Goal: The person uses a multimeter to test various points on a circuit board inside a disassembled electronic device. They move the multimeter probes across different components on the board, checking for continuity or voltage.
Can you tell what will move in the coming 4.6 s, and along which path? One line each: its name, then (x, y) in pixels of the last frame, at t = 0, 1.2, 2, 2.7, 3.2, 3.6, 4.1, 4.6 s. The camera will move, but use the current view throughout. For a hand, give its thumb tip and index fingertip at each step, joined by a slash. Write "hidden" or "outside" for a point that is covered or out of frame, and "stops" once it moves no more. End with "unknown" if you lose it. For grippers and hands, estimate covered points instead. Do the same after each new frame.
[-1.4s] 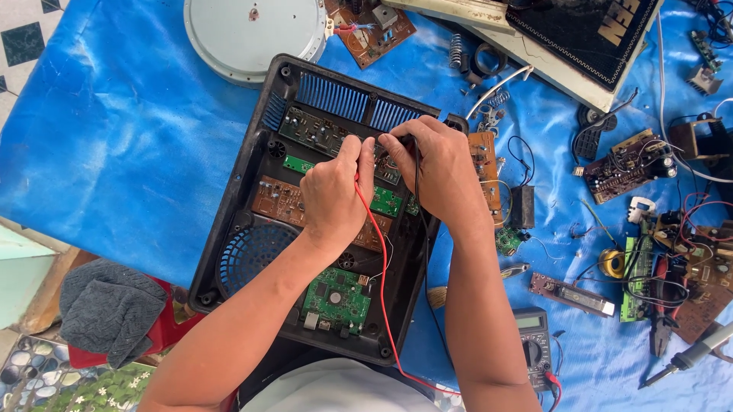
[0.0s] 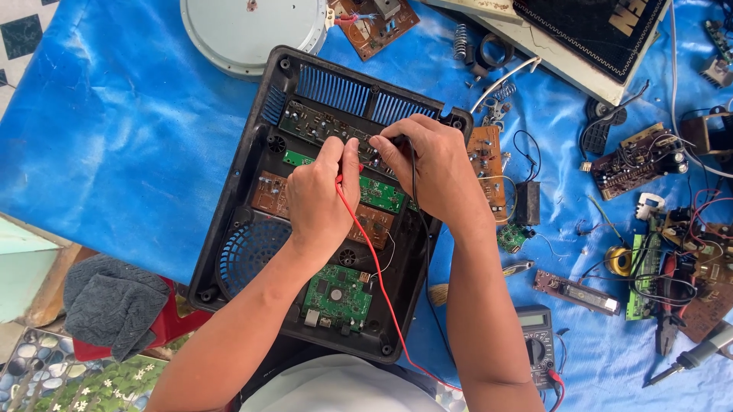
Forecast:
red multimeter probe: (352, 173) (333, 160) (346, 161) (350, 162) (351, 163) (351, 162) (348, 160) (345, 151)
black multimeter probe: (395, 143) (397, 151) (387, 138) (387, 136) (385, 137) (384, 136) (384, 135) (384, 130)
left hand: (355, 142)/(348, 173) (321, 126)/(325, 161) (340, 128)/(341, 161) (344, 130)/(344, 161) (346, 131)/(347, 160) (347, 131)/(348, 160) (343, 129)/(344, 158) (341, 122)/(339, 151)
right hand: (376, 137)/(377, 144) (375, 144)/(373, 149) (372, 128)/(376, 135) (370, 128)/(377, 137) (368, 125)/(378, 135) (364, 125)/(374, 136) (366, 125)/(374, 135) (368, 118)/(372, 128)

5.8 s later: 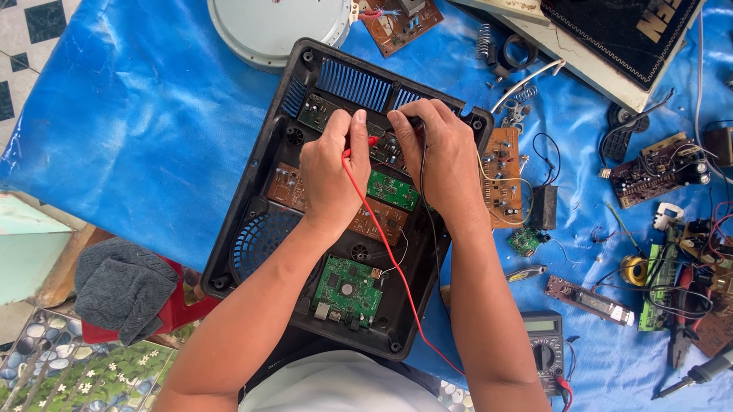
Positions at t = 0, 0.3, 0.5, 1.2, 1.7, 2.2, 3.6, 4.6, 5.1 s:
red multimeter probe: (365, 144) (353, 142) (354, 143) (360, 146) (356, 145) (355, 144) stops
left hand: (362, 115)/(360, 144) (344, 110)/(345, 141) (343, 110)/(345, 142) (354, 114)/(353, 147) (349, 111)/(349, 145) (348, 111)/(347, 145) (343, 108)/(344, 138) (341, 110)/(340, 142) (342, 112)/(342, 144)
right hand: (394, 111)/(395, 122) (389, 114)/(389, 124) (389, 115)/(388, 126) (385, 116)/(388, 126) (383, 118)/(384, 128) (386, 118)/(384, 126) (382, 119)/(380, 125) (383, 120)/(380, 134) (384, 121)/(381, 134)

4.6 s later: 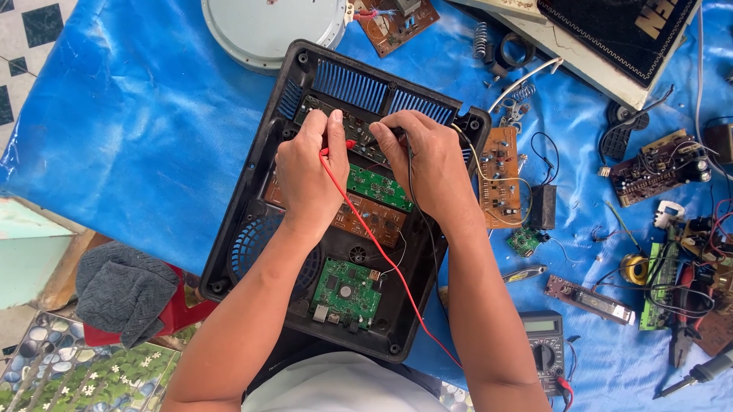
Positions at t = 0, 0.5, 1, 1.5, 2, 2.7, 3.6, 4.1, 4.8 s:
red multimeter probe: (344, 147) (346, 147) (348, 147) (357, 151) (355, 150) (357, 146) (357, 152) (358, 155) (364, 156)
black multimeter probe: (393, 134) (393, 134) (400, 131) (400, 134) (399, 134) (397, 135) (396, 137) (395, 137) (419, 132)
left hand: (336, 114)/(335, 145) (337, 115)/(338, 147) (338, 114)/(340, 147) (349, 117)/(348, 151) (348, 115)/(348, 149) (357, 100)/(352, 140) (360, 111)/(352, 142) (365, 116)/(355, 145) (365, 117)/(360, 150)
right hand: (378, 123)/(375, 136) (379, 124)/(376, 137) (382, 121)/(383, 134) (382, 122)/(383, 136) (382, 122)/(381, 135) (381, 125)/(380, 137) (378, 128)/(379, 137) (378, 129)/(379, 138) (410, 115)/(406, 129)

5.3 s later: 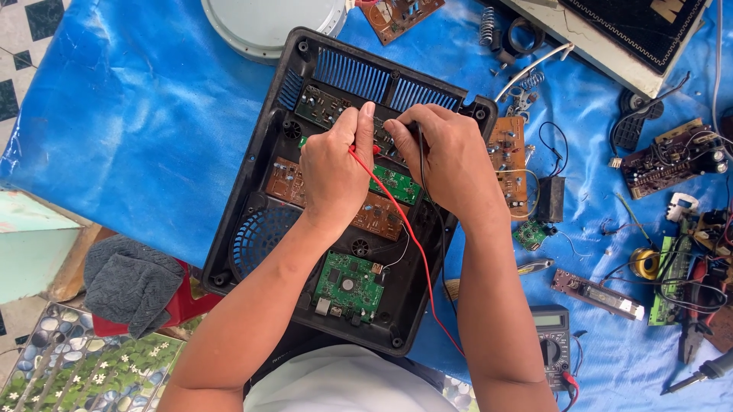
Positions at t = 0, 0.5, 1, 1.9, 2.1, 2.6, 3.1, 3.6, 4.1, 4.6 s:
red multimeter probe: (370, 150) (373, 150) (325, 134) (300, 124) (301, 128) (295, 128) (299, 126) (298, 123) (302, 120) (304, 118)
black multimeter probe: (408, 129) (407, 128) (396, 122) (353, 138) (345, 140) (346, 137) (338, 129) (330, 125) (321, 114) (323, 111)
left hand: (370, 108)/(366, 144) (374, 109)/(369, 146) (310, 87)/(318, 130) (281, 79)/(298, 115) (294, 84)/(298, 112) (285, 89)/(298, 116) (286, 86)/(301, 115) (283, 82)/(301, 113) (284, 77)/(304, 109) (285, 76)/(304, 105)
right hand: (392, 121)/(396, 132) (390, 118)/(394, 129) (388, 108)/(387, 119) (339, 136)/(332, 126) (335, 139)/(328, 129) (333, 133)/(327, 128) (323, 126)/(319, 124) (315, 123)/(314, 121) (309, 114)/(309, 110) (310, 113)/(313, 108)

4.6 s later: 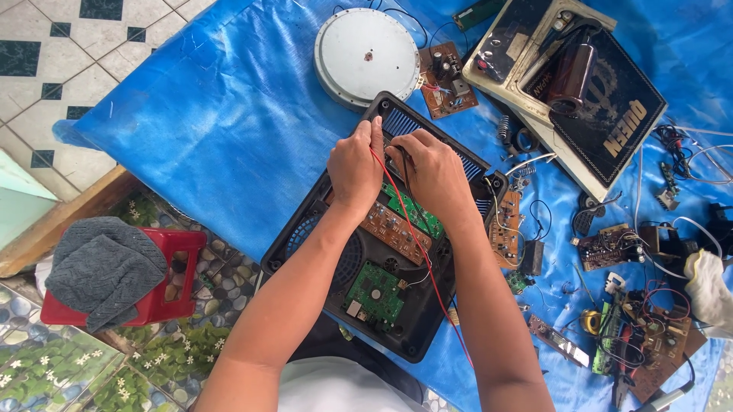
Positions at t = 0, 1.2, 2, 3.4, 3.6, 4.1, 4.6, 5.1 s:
black multimeter probe: (401, 151) (402, 147) (409, 133) (410, 133) (412, 132) (411, 133) (413, 133) (400, 134)
right hand: (393, 149)/(392, 147) (392, 143)/(391, 143) (400, 124)/(396, 127) (400, 126)/(396, 127) (402, 126)/(398, 127) (403, 128)/(399, 128) (407, 124)/(402, 123) (396, 128)/(395, 127)

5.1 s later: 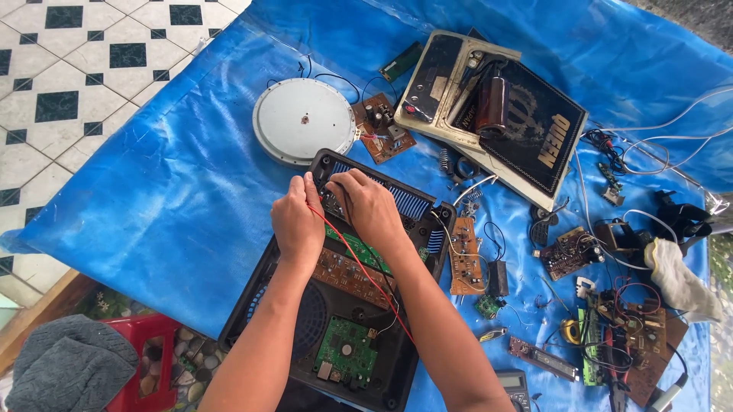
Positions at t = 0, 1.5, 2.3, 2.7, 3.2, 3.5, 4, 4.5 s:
black multimeter probe: (338, 189) (353, 185) (355, 185) (355, 184) (354, 185) (359, 185) (365, 196) (366, 195)
left hand: (310, 176)/(311, 196) (318, 178)/(319, 198) (321, 179)/(324, 198) stops
right hand: (333, 184)/(332, 183) (346, 180)/(344, 182) (347, 181)/(345, 182) (348, 181)/(347, 182) (348, 181)/(347, 182) (351, 182)/(348, 182) (359, 194)/(351, 192) (358, 194)/(351, 193)

